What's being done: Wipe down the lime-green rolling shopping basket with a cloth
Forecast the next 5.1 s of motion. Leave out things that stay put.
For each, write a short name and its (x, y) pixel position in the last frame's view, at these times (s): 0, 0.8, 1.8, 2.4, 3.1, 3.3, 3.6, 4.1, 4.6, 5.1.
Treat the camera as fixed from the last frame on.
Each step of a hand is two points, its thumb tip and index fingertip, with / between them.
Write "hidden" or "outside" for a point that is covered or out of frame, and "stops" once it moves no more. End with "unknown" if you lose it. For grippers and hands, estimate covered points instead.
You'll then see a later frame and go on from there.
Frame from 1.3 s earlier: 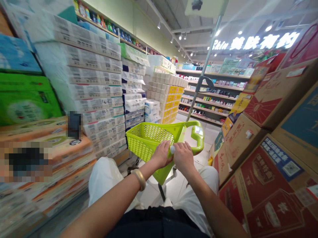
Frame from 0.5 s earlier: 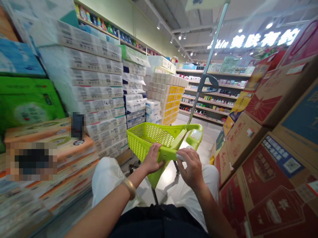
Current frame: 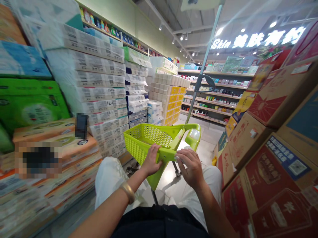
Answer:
lime-green rolling shopping basket: (158, 141) (156, 143) (154, 143) (156, 141) (159, 130) (161, 128) (161, 129) (160, 127) (153, 129) (153, 129)
small white cloth: (177, 157) (182, 153) (183, 154) (173, 151) (174, 136) (171, 133) (175, 132) (170, 132) (172, 131) (176, 132)
left hand: (162, 160)/(162, 148) (158, 164)/(159, 150) (156, 165)/(156, 151) (149, 157)/(151, 145) (160, 145)/(158, 150) (158, 142)/(155, 151) (152, 143)/(151, 152) (153, 142)/(152, 150) (153, 147)/(152, 152) (151, 145)/(149, 152)
right hand: (181, 158)/(176, 156) (184, 153)/(180, 152) (184, 158)/(178, 160) (172, 157)/(166, 156) (176, 137)/(172, 136) (171, 136)/(167, 136) (174, 130)/(171, 132) (169, 134)/(165, 135) (170, 134)/(166, 132) (176, 131)/(173, 131)

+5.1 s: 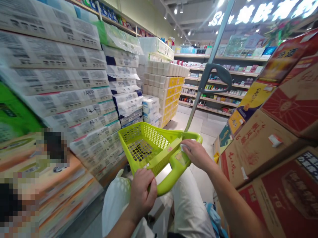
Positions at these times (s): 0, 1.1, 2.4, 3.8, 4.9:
lime-green rolling shopping basket: (154, 151) (169, 160) (167, 156) (167, 153) (170, 158)
small white cloth: (183, 147) (180, 155) (173, 162) hidden (191, 156)
left hand: (154, 179)/(153, 190) (149, 169)/(149, 179) (163, 170)/(159, 174) (162, 170)/(159, 174) (160, 170)/(156, 175)
right hand: (184, 146)/(179, 145) (182, 155)/(177, 152) (176, 161)/(171, 159) (166, 166)/(166, 169) (191, 155)/(186, 149)

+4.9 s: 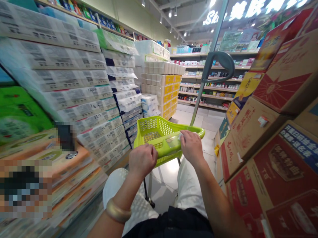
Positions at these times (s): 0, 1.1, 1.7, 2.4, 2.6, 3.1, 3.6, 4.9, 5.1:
lime-green rolling shopping basket: (163, 139) (160, 138) (159, 136) (161, 138) (161, 138) (155, 135) (156, 138) (154, 141) (153, 141)
small white cloth: (182, 137) (178, 138) (169, 135) (188, 131) (186, 132) (163, 141) (167, 148) (164, 108) (162, 118)
left hand: (154, 148)/(151, 154) (150, 144)/(147, 151) (151, 143)/(148, 149) (143, 140)/(141, 148) (141, 139)/(138, 147) (148, 137)/(151, 130) (153, 140)/(152, 149) (153, 148)/(156, 148) (153, 149)/(156, 149)
right hand: (181, 136)/(178, 132) (178, 140)/(174, 135) (164, 139)/(160, 135) (189, 131)/(186, 132) (187, 131)/(185, 132) (163, 143)/(161, 137) (167, 151)/(165, 144) (157, 111)/(160, 100) (157, 122)/(156, 114)

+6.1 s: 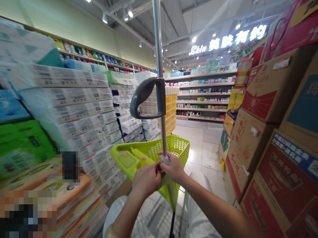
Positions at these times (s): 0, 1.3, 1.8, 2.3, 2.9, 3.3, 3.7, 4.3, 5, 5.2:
lime-green rolling shopping basket: (158, 159) (156, 160) (155, 161) (155, 160) (156, 165) (152, 170) (154, 169) (156, 169) stops
small white cloth: (164, 159) (168, 151) (165, 156) (164, 158) (162, 130) (166, 88) (126, 114) (129, 114) (139, 85) (161, 81)
left hand: (158, 169)/(159, 172) (158, 170)/(159, 174) (158, 170)/(159, 174) (158, 170)/(158, 176) (152, 164)/(157, 157) (141, 123)/(142, 110) (143, 122)/(140, 119) (145, 123)/(139, 119) (145, 118)/(141, 118) (144, 118)/(141, 119)
right hand: (162, 163)/(158, 155) (170, 142)/(166, 147) (168, 145)/(165, 153) (167, 149)/(163, 155) (164, 121)/(161, 121) (166, 88)/(167, 83) (124, 111)/(109, 110) (124, 107)/(106, 109) (142, 85)/(129, 80) (158, 82)/(155, 69)

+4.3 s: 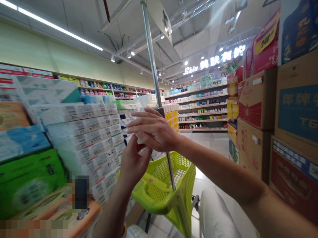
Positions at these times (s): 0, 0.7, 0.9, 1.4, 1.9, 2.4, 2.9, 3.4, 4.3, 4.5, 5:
lime-green rolling shopping basket: (164, 182) (165, 181) (165, 181) (166, 182) (165, 182) (165, 175) (166, 178) (168, 178) (171, 176) stops
small white cloth: (141, 139) (146, 117) (161, 110) (162, 141) (158, 168) (164, 179) (172, 179) (164, 188) (164, 182) (163, 184) (168, 190)
left hand: (152, 144)/(148, 141) (152, 140)/(149, 140) (151, 140)/(149, 140) (144, 139)/(141, 140) (134, 143)/(131, 139) (166, 169)/(166, 172) (168, 171)/(166, 174) (165, 176)/(162, 177) (161, 181)/(159, 181) (162, 184)/(161, 184) (164, 184)/(161, 186)
right hand: (138, 135)/(126, 138) (148, 116)/(139, 114) (159, 112)/(156, 102) (163, 129)/(157, 138) (158, 162)/(152, 164) (163, 182)/(158, 174) (172, 180)/(167, 178) (165, 189)/(160, 185) (165, 183)/(162, 173) (160, 189)/(159, 172) (163, 188)/(162, 188)

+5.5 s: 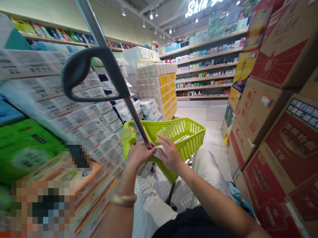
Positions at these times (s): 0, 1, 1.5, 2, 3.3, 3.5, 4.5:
small white cloth: (159, 151) (163, 145) (160, 146) (154, 148) (154, 146) (165, 143) (160, 148)
left hand: (155, 149)/(155, 150) (148, 144)/(147, 147) (147, 143)/(146, 146) (146, 143)/(145, 145) (144, 141)/(142, 141) (144, 141)/(143, 142) (148, 141)/(147, 143)
right hand: (158, 150)/(153, 145) (163, 143)/(162, 147) (161, 144)/(160, 146) (155, 146)/(153, 147) (155, 144)/(155, 146) (164, 141)/(164, 144) (162, 153)/(160, 149)

